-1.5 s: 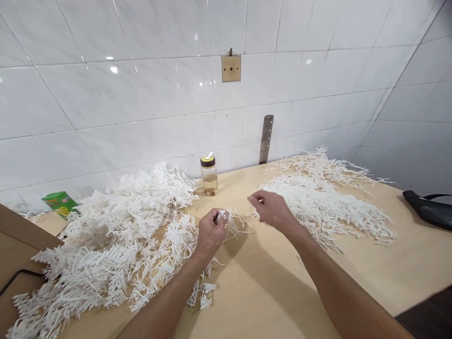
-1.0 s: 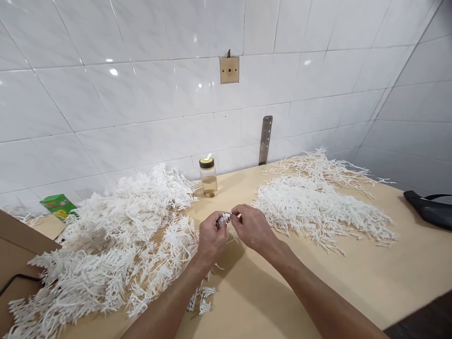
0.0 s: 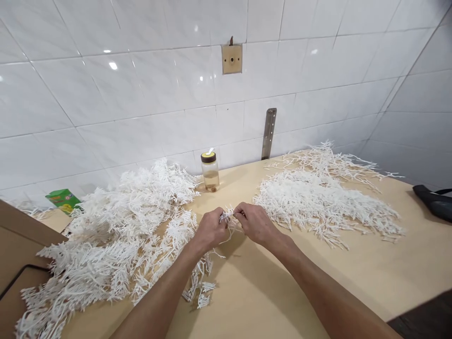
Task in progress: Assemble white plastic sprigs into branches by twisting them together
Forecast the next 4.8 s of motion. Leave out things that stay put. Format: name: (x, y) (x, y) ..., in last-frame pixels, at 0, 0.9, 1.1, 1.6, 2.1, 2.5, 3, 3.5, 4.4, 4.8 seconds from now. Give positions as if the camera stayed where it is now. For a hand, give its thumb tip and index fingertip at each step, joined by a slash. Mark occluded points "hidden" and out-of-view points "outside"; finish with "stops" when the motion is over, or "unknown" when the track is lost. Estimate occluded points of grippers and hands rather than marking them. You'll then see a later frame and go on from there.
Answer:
white plastic sprig with thin stems: (228, 221) (228, 220) (226, 220) (227, 217) (225, 219) (223, 219) (226, 219) (221, 213) (226, 217) (220, 212)
left hand: (223, 223)/(225, 225) (226, 212)/(227, 216) (225, 214)/(229, 215) (228, 212)/(227, 219) (229, 211)/(225, 219) (224, 214)/(223, 219) (225, 206)/(219, 213) (230, 209)/(223, 216) (226, 213)/(228, 215) (226, 207)/(218, 210)
right hand: (238, 213)/(236, 219) (239, 207)/(241, 213) (234, 211)/(233, 218) (237, 211)/(237, 218) (236, 209)/(236, 216) (235, 217)/(235, 223) (266, 197)/(265, 200) (226, 216)/(225, 211) (235, 210)/(235, 216) (232, 207)/(234, 215)

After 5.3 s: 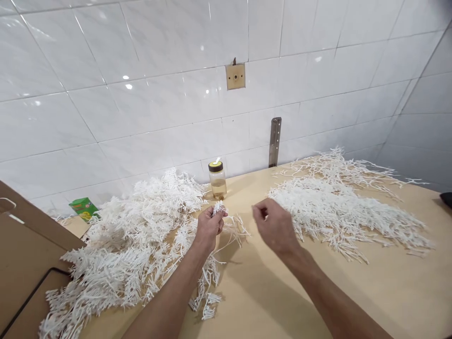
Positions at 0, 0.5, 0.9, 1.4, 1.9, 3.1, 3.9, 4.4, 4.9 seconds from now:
white plastic sprig with thin stems: (226, 219) (232, 221) (236, 226) (237, 222) (240, 225) (239, 227) (234, 226) (236, 224) (238, 228)
left hand: (227, 210)/(223, 214) (241, 214)/(233, 222) (240, 222)/(240, 223) (236, 221)/(240, 216) (234, 224)/(238, 216) (244, 220)/(238, 217) (241, 214)/(233, 220) (243, 214)/(238, 220) (246, 218)/(237, 228)
right hand: (257, 208)/(258, 215) (238, 218)/(237, 218) (247, 214)/(248, 221) (269, 207)/(269, 209) (244, 217)/(247, 222) (249, 217)/(251, 222) (245, 217)/(246, 222) (248, 216)/(246, 214) (248, 215)/(246, 220)

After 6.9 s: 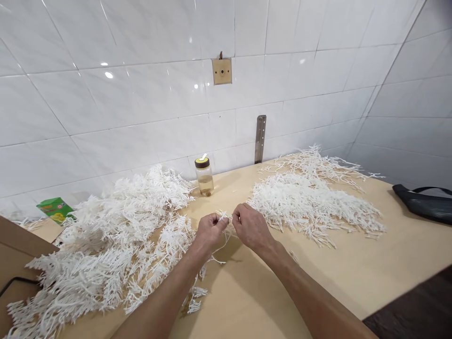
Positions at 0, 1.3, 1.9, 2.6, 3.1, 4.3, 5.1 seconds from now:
left hand: (232, 219)/(224, 228) (233, 218)/(225, 228) (227, 212)/(224, 220) (230, 217)/(223, 224) (232, 217)/(223, 227) (226, 211)/(220, 221) (227, 212)/(222, 223)
right hand: (238, 214)/(237, 219) (254, 200)/(257, 205) (227, 216)/(229, 223) (231, 217)/(233, 223) (268, 200)/(266, 199) (251, 203)/(252, 206) (225, 221)/(233, 227)

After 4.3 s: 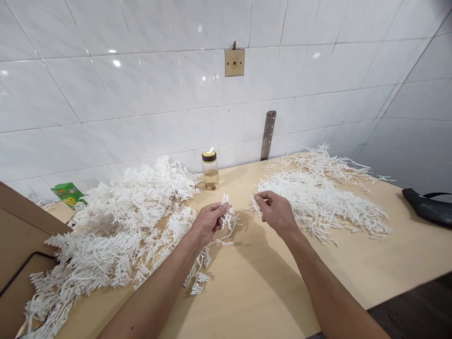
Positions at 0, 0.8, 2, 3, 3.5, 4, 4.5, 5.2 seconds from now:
white plastic sprig with thin stems: (227, 216) (226, 217) (224, 214) (225, 216) (224, 219) (215, 210) (209, 209) (220, 208)
left hand: (231, 204)/(225, 213) (232, 204)/(226, 215) (232, 204)/(225, 213) (229, 203)/(223, 214) (230, 207)/(223, 218) (215, 192)/(216, 202) (193, 181)/(191, 204) (201, 186)/(211, 194)
right hand: (256, 198)/(256, 201) (230, 213)/(237, 219) (231, 218)/(233, 223) (233, 212)/(231, 215) (232, 219)/(233, 222) (276, 194)/(277, 194) (255, 200)/(256, 203) (233, 207)/(234, 212)

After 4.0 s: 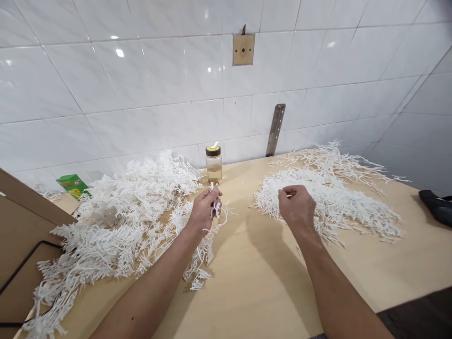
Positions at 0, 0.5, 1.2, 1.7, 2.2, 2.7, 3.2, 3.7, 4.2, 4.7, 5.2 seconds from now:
white plastic sprig with thin stems: (218, 206) (212, 205) (223, 204) (230, 199) (232, 198) (235, 202) (220, 213) hidden hidden hidden hidden
white plastic sprig with leafy tufts: hidden hidden hidden hidden hidden hidden hidden hidden (195, 258) (203, 237) (220, 208)
left hand: (219, 188)/(219, 198) (196, 176)/(194, 199) (205, 182)/(214, 190) (212, 187)/(225, 198) (215, 189)/(228, 201) (213, 192)/(223, 199) (199, 188)/(208, 190) (215, 191)/(218, 194) (208, 207)/(206, 208) (200, 225)/(200, 229) (213, 214)/(214, 196)
right hand: (281, 192)/(283, 192) (260, 198)/(260, 200) (237, 204)/(238, 209) (247, 195)/(251, 201) (248, 195)/(252, 199) (249, 196)/(247, 199) (238, 205)/(236, 213) (292, 173)/(289, 173) (227, 218)/(223, 215) (219, 235)/(211, 228) (231, 202)/(232, 207)

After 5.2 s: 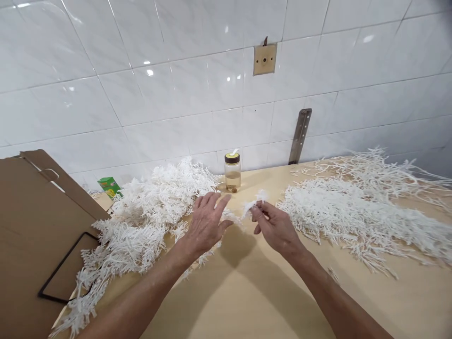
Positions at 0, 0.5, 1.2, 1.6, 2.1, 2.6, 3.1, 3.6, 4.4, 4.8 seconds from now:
white plastic sprig with leafy tufts: (240, 215) (247, 215) (297, 222) (292, 229) (250, 231) (244, 238) (243, 236) (243, 231) (240, 209) (249, 209)
left hand: (231, 220)/(233, 202) (223, 229)/(220, 230) (193, 223)/(194, 227) (274, 244)/(277, 213) (245, 222)/(243, 227) (236, 220)/(227, 232) (240, 213)/(234, 218) (242, 208)/(236, 216) (221, 199)/(220, 207) (242, 216)/(238, 224)
right hand: (251, 209)/(251, 215) (279, 190)/(278, 198) (322, 193)/(327, 190) (299, 191)/(301, 193) (272, 201)/(273, 205) (266, 205)/(269, 213) (266, 207)/(266, 206) (248, 223)/(244, 225) (270, 200)/(271, 211) (292, 192)/(291, 198)

